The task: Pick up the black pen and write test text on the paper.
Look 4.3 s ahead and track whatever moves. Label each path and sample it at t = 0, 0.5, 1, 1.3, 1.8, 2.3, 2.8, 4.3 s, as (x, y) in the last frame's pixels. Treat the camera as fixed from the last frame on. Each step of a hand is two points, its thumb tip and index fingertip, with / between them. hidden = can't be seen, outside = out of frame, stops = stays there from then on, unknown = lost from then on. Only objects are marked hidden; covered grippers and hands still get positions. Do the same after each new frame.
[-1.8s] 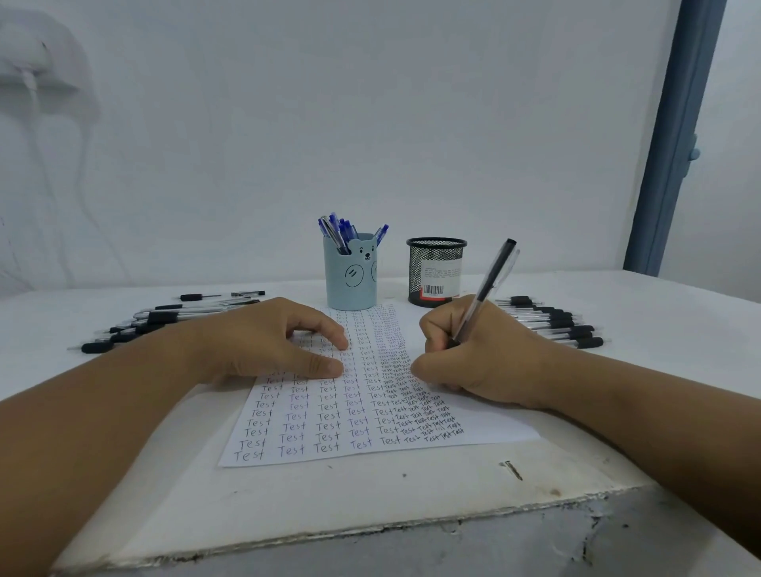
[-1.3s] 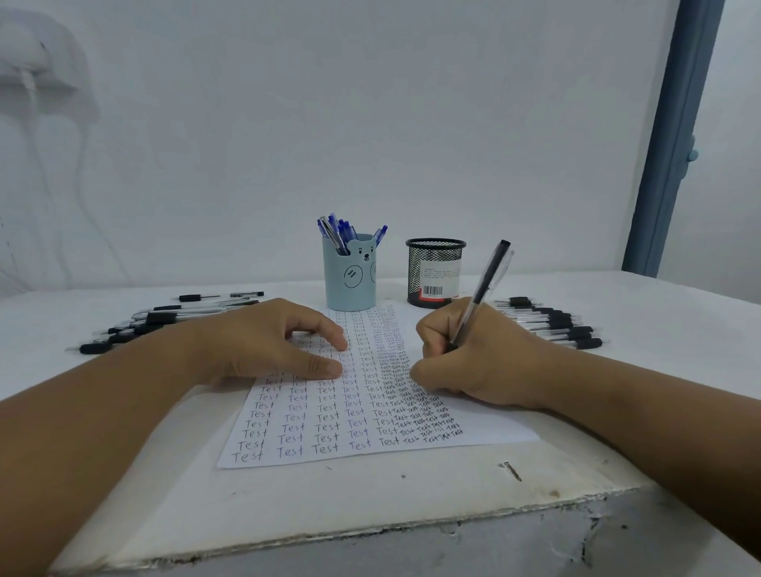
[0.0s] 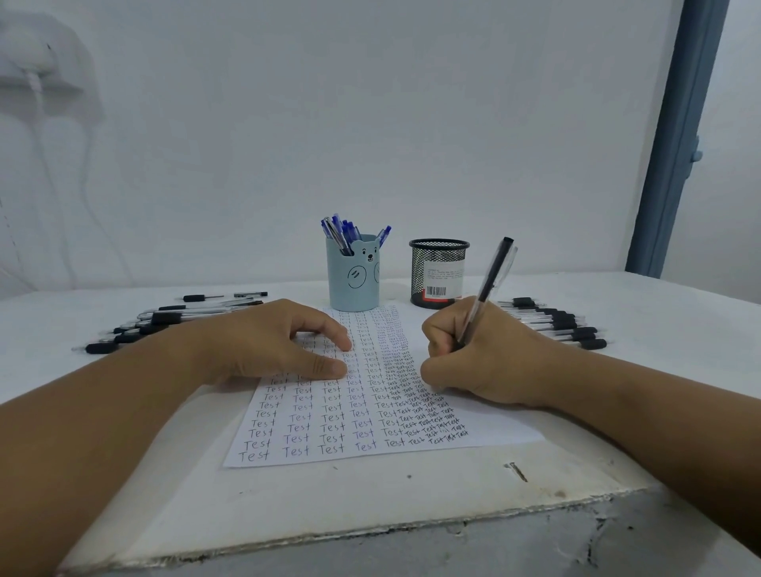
black pen with clear barrel: (477, 306) (475, 306) (481, 283) (479, 273) (443, 306) (446, 326) (474, 310) hidden
left hand: (347, 377)/(356, 351) (347, 378)/(356, 352) (346, 379)/(356, 351) (346, 379)/(357, 352) (346, 378)/(356, 352) (352, 378)/(356, 351) (345, 379)/(356, 352) (239, 327)/(259, 320)
right hand: (427, 374)/(462, 363) (426, 372)/(463, 363) (437, 263)/(449, 293) (440, 267)/(461, 238) (424, 308)/(414, 304) (420, 326)/(407, 329) (449, 317)/(431, 306) (361, 362)/(354, 369)

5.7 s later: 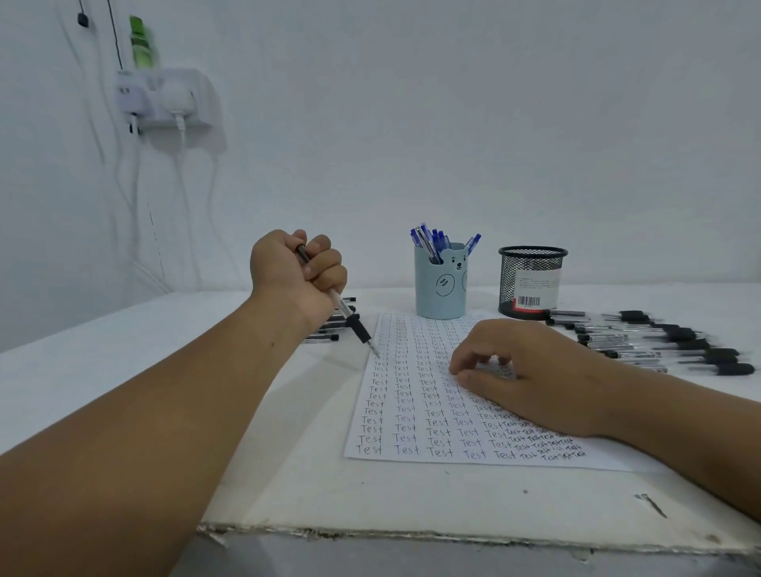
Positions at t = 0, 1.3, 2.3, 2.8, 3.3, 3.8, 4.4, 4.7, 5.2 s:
black pen with clear printed barrel: (335, 297) (595, 308) (583, 321) stops
left hand: (310, 256)/(300, 244) (445, 355)/(441, 353) (443, 366)/(440, 355) stops
right hand: (457, 376)/(454, 379) (513, 347)/(550, 354) (518, 377)/(558, 378) (518, 378)/(559, 378) (519, 377)/(562, 374) (520, 382)/(561, 377) (524, 380)/(563, 376) stops

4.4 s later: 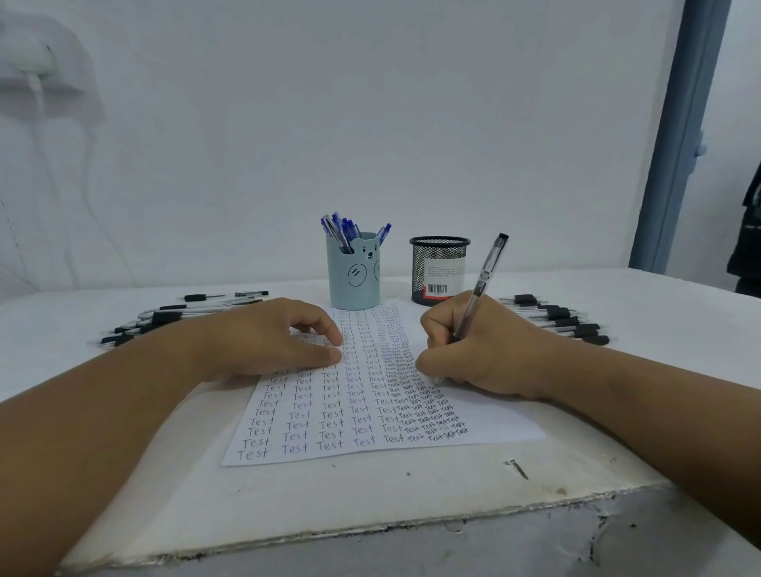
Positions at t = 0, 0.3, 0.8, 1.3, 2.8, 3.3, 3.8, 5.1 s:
black pen with clear printed barrel: (471, 305) (473, 304) (472, 305) (496, 282) (506, 301) (526, 316) hidden hidden
left hand: (346, 355)/(345, 346) (346, 355)/(346, 347) (346, 354)/(344, 345) (346, 354)/(344, 347) (345, 354)/(346, 346) (345, 354)/(345, 346) (344, 353)/(344, 345) (237, 326)/(245, 319)
right hand: (421, 364)/(455, 358) (425, 362)/(458, 355) (425, 363)/(457, 355) (433, 261)/(450, 322) (499, 305)/(479, 306) (529, 311)/(487, 311) (441, 308)/(441, 324) (369, 368)/(367, 370)

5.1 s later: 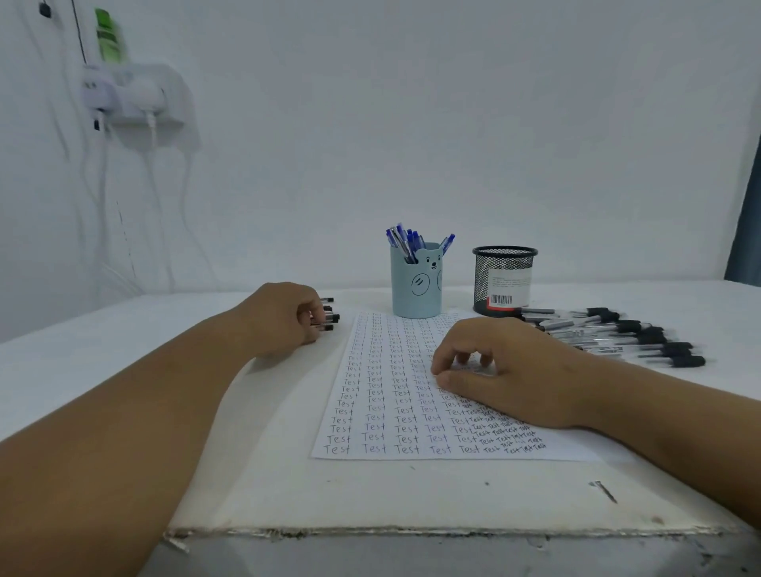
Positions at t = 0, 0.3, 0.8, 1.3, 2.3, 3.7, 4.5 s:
black pen with clear barrel: (297, 319) (314, 251) (321, 292) (409, 303) (545, 316) (536, 316) (537, 314)
left hand: (310, 330)/(317, 324) (301, 230)/(316, 224) (291, 257)/(294, 262) (384, 256)/(393, 270) (422, 362)/(415, 351) stops
right hand: (439, 377)/(437, 378) (438, 377)/(436, 379) (437, 377)/(437, 378) (433, 352)/(438, 342) (461, 360)/(513, 362) (485, 374)/(520, 372) (489, 375)/(523, 371)

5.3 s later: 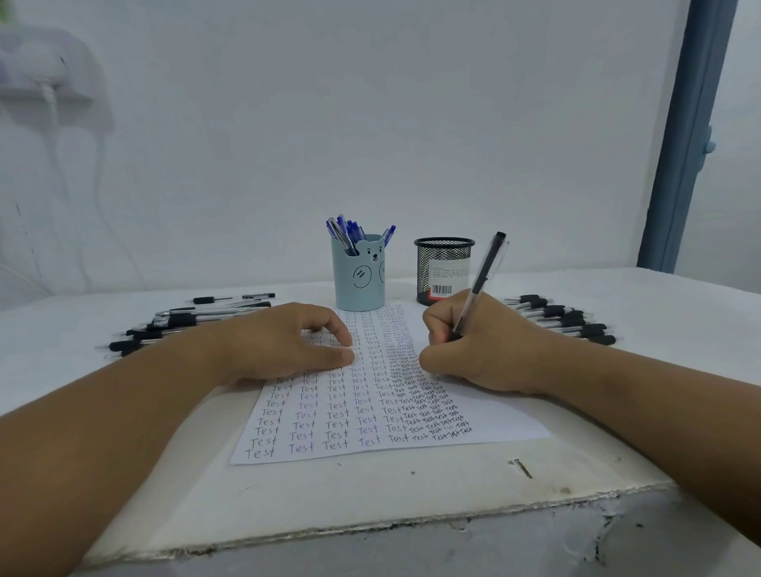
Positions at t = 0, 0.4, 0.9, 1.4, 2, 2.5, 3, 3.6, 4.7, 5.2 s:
black pen with clear barrel: (468, 302) (468, 302) (472, 299) (457, 291) (447, 311) (451, 311) (518, 309) hidden hidden hidden
black pen with clear printed barrel: hidden hidden hidden hidden hidden hidden hidden hidden (198, 337) (203, 258)
left hand: (360, 355)/(357, 344) (359, 356)/(357, 345) (359, 356)/(358, 344) (359, 356)/(357, 346) (361, 355)/(359, 343) (358, 356)/(355, 347) (359, 354)/(355, 346) (358, 353)/(357, 343) (232, 343)/(227, 339) (184, 221)/(198, 219)
right hand: (423, 362)/(454, 355) (423, 360)/(454, 357) (415, 352)/(458, 348) (427, 273)/(433, 283) (415, 305)/(408, 307) (425, 312)/(411, 311) (515, 310)/(476, 314) (476, 302)/(455, 302) (385, 364)/(381, 362) (382, 364)/(380, 362)

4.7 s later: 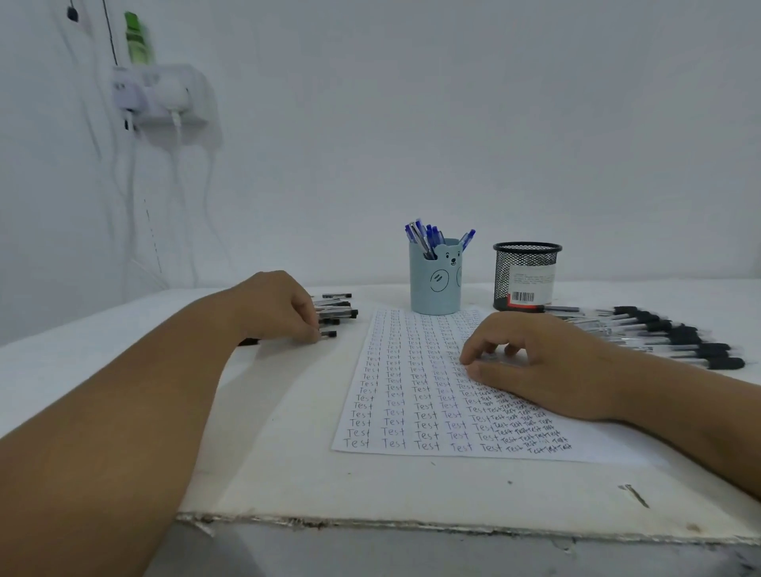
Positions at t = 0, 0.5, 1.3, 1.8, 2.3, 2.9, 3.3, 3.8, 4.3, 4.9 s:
black pen with clear printed barrel: (291, 331) (299, 260) (312, 270) (413, 288) (519, 279) (569, 306) (556, 311) stops
left hand: (320, 338)/(316, 334) (284, 226)/(297, 224) (275, 231)/(284, 246) (386, 239)/(398, 263) (447, 317)/(445, 299) (434, 354)/(434, 347) stops
right hand: (469, 370)/(465, 367) (467, 369)/(464, 367) (467, 370)/(464, 367) (484, 313)/(488, 296) (507, 318)/(518, 326) (481, 347)/(534, 354) (502, 359)/(538, 360) (503, 358)/(541, 358) (503, 358)/(539, 358) (508, 362)/(538, 361)

